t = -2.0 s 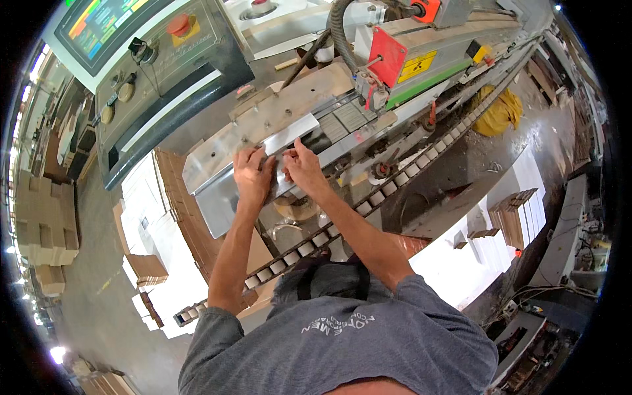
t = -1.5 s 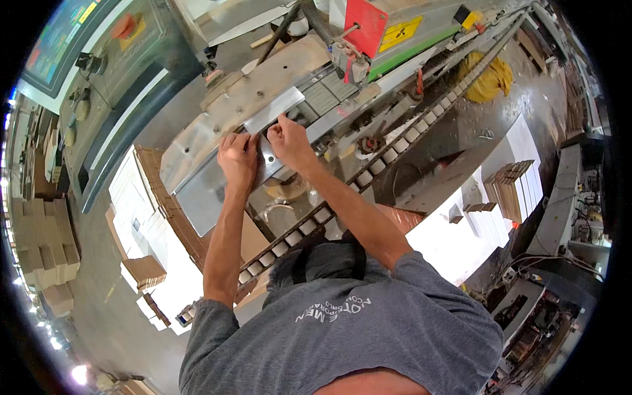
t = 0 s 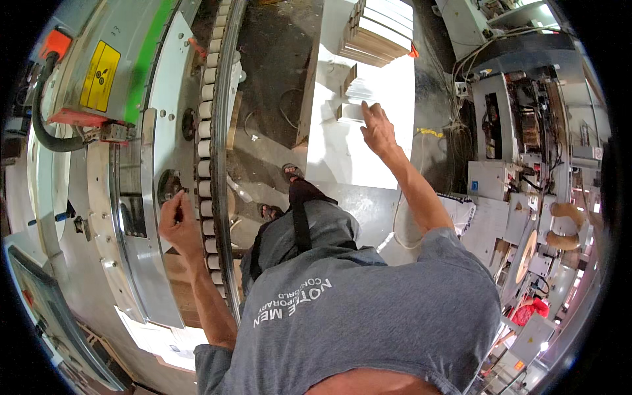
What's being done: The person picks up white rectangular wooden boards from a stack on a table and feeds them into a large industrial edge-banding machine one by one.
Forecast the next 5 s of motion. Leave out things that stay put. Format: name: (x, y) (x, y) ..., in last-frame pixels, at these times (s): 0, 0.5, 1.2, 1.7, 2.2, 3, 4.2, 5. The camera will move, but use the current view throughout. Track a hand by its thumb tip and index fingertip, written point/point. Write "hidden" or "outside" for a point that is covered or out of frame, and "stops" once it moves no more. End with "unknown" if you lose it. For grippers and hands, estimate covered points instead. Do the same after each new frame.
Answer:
white rectangular board: (357, 112) (265, 171) (126, 219) (125, 216) (121, 167) hidden hidden hidden
white rectangular board: hidden hidden hidden hidden hidden (348, 106) (128, 235) (119, 222)
left hand: (183, 197)/(181, 192) (249, 204)/(237, 177) (138, 244)/(128, 246) (136, 243)/(131, 247) (128, 190)/(127, 196) (148, 224)/(145, 220) (147, 247)/(132, 246) (135, 245)/(133, 248)
right hand: (364, 125)/(362, 104) (292, 168)/(272, 151) (146, 238)/(137, 216) (138, 231)/(140, 221) (130, 178)/(133, 168) (308, 147)/(301, 128) (147, 233)/(134, 222) (138, 231)/(140, 225)

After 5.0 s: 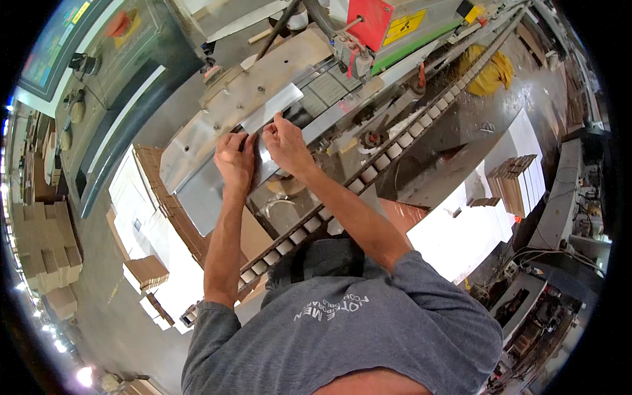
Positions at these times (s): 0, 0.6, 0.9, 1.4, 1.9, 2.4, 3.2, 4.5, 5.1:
white rectangular board: (272, 109) (318, 76) (326, 68) hidden hidden hidden hidden hidden hidden
white rectangular board: hidden hidden hidden (457, 222) (459, 225) (281, 136) (269, 112) hidden hidden
left hand: (251, 136)/(245, 135) (303, 94)/(297, 96) (323, 79)/(316, 78) (301, 140)/(302, 132) (359, 186)/(360, 181) (269, 184)/(266, 177) (250, 138)/(241, 136) (321, 94)/(312, 85) (353, 168)/(352, 164)
right hand: (267, 131)/(273, 130) (314, 91)/(319, 87) (348, 130)/(348, 112) (444, 237)/(457, 222) (455, 235)/(458, 226) (301, 138)/(289, 118) (265, 141)/(272, 120) (381, 181)/(382, 165) (495, 219)/(508, 208)

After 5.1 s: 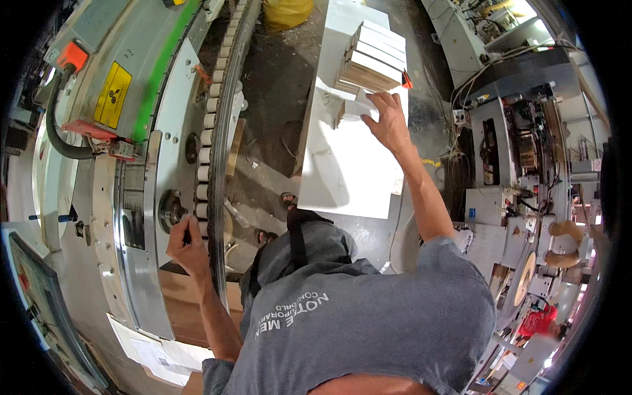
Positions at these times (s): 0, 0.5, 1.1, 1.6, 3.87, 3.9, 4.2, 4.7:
white rectangular board: (373, 101) (391, 92) (185, 207) (130, 226) hidden hidden hidden hidden
white rectangular board: hidden hidden hidden hidden (365, 110) (366, 111) (340, 111) (152, 238)
left hand: (190, 219)/(188, 216) (205, 214)/(203, 212) (196, 245)/(193, 242) (150, 279)/(146, 279) (174, 223)/(173, 221) (177, 219)/(176, 217) (198, 217)/(190, 207) (161, 249)/(144, 245)
right hand: (367, 117)/(370, 96) (381, 117)/(384, 97) (204, 202)/(178, 195) (146, 232)/(139, 220) (370, 124)/(370, 99) (372, 125)/(372, 100) (351, 124)/(345, 101) (172, 235)/(148, 228)

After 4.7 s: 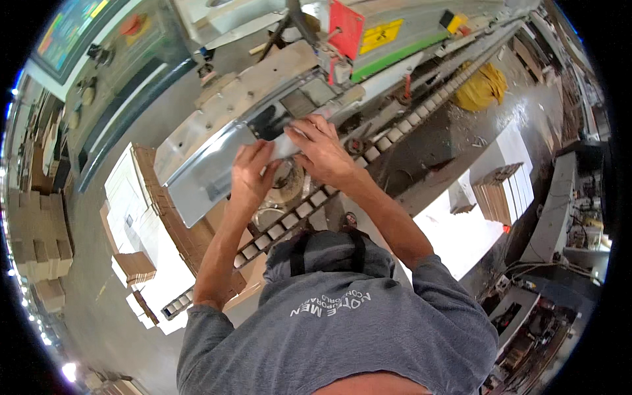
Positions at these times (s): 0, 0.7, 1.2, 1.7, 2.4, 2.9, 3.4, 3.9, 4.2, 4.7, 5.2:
white rectangular board: (284, 146) (260, 112) (279, 99) (305, 84) hidden hidden hidden hidden hidden hidden hidden
white rectangular board: hidden hidden hidden hidden (477, 213) (471, 213) (290, 138) (261, 112) (262, 113) (274, 103) (302, 84)
left hand: (279, 161)/(274, 143) (238, 141)/(230, 135) (260, 122)/(254, 121) (297, 98)/(293, 99) (281, 129)/(278, 130) (349, 159)/(351, 146) (279, 156)/(279, 135) (244, 138)/(236, 126) (242, 141)/(233, 137) (254, 128)/(248, 128) (289, 102)/(283, 101)
right hand: (302, 162)/(292, 137) (251, 135)/(255, 136) (270, 121)/(277, 121) (302, 102)/(308, 89) (461, 216)/(476, 202) (467, 228)/(479, 211) (312, 149)/(302, 120) (257, 138)/(269, 121) (257, 137)/(266, 122) (268, 126)/(272, 120) (300, 98)/(310, 87)

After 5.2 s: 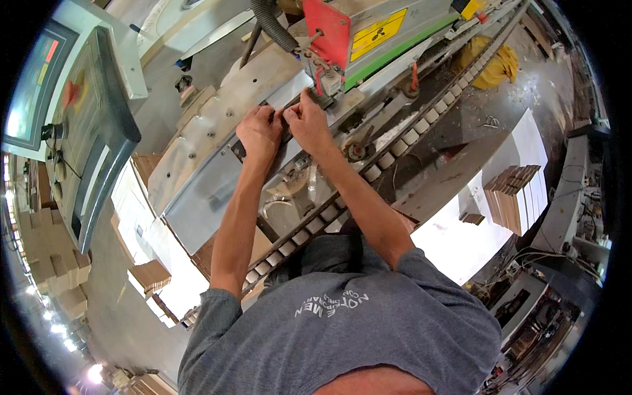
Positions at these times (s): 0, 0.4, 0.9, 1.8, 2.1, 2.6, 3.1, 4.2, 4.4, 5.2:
white rectangular board: hidden hidden (484, 227) (261, 152) (252, 132) (250, 127) (270, 106) hidden hidden hidden
white rectangular board: hidden hidden hidden hidden hidden hidden hidden hidden (481, 224) (343, 168)
left hand: (276, 113)/(270, 112) (304, 89)/(297, 80) (277, 147)/(276, 141) (256, 173)/(241, 155) (242, 158)/(230, 148) (234, 157)/(226, 154) (252, 135)/(245, 137) (259, 137)/(258, 133) (291, 146)/(290, 140) (270, 189)/(268, 183)
right hand: (287, 110)/(299, 92) (337, 169)/(341, 142) (477, 236)/(493, 219) (282, 168)/(273, 135) (249, 166)/(259, 140) (248, 153)/(251, 144) (266, 130)/(271, 130) (468, 222)/(485, 205) (474, 243)/(489, 225) (362, 184)/(356, 161)

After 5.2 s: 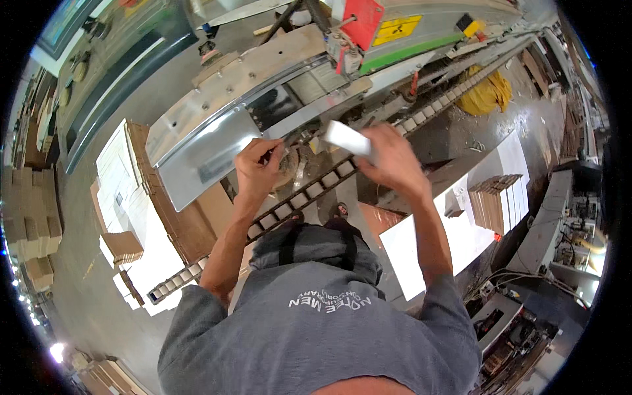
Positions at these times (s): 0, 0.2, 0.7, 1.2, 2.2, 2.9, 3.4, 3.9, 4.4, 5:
white rectangular board: (352, 140) (272, 116) (259, 103) (267, 93) hidden hidden hidden hidden hidden hidden
white rectangular board: hidden hidden hidden hidden hidden (463, 228) (308, 126) (261, 101) (259, 97) (305, 73)
left hand: (280, 147)/(279, 142) (248, 143)/(246, 138) (234, 127)/(224, 122) (244, 117)/(240, 118) (319, 68)/(312, 66) (324, 136)/(323, 135) (261, 152)/(260, 150) (232, 138)/(224, 133) (238, 121)/(231, 118) (283, 95)/(279, 93)
right hand: (367, 158)/(365, 134) (285, 122)/(281, 105) (256, 128)/(264, 114) (255, 121)/(269, 99) (353, 160)/(358, 141) (460, 238)/(468, 227) (327, 141)/(320, 118) (270, 125)/(274, 109) (251, 126)/(263, 106) (294, 93)/(304, 76)

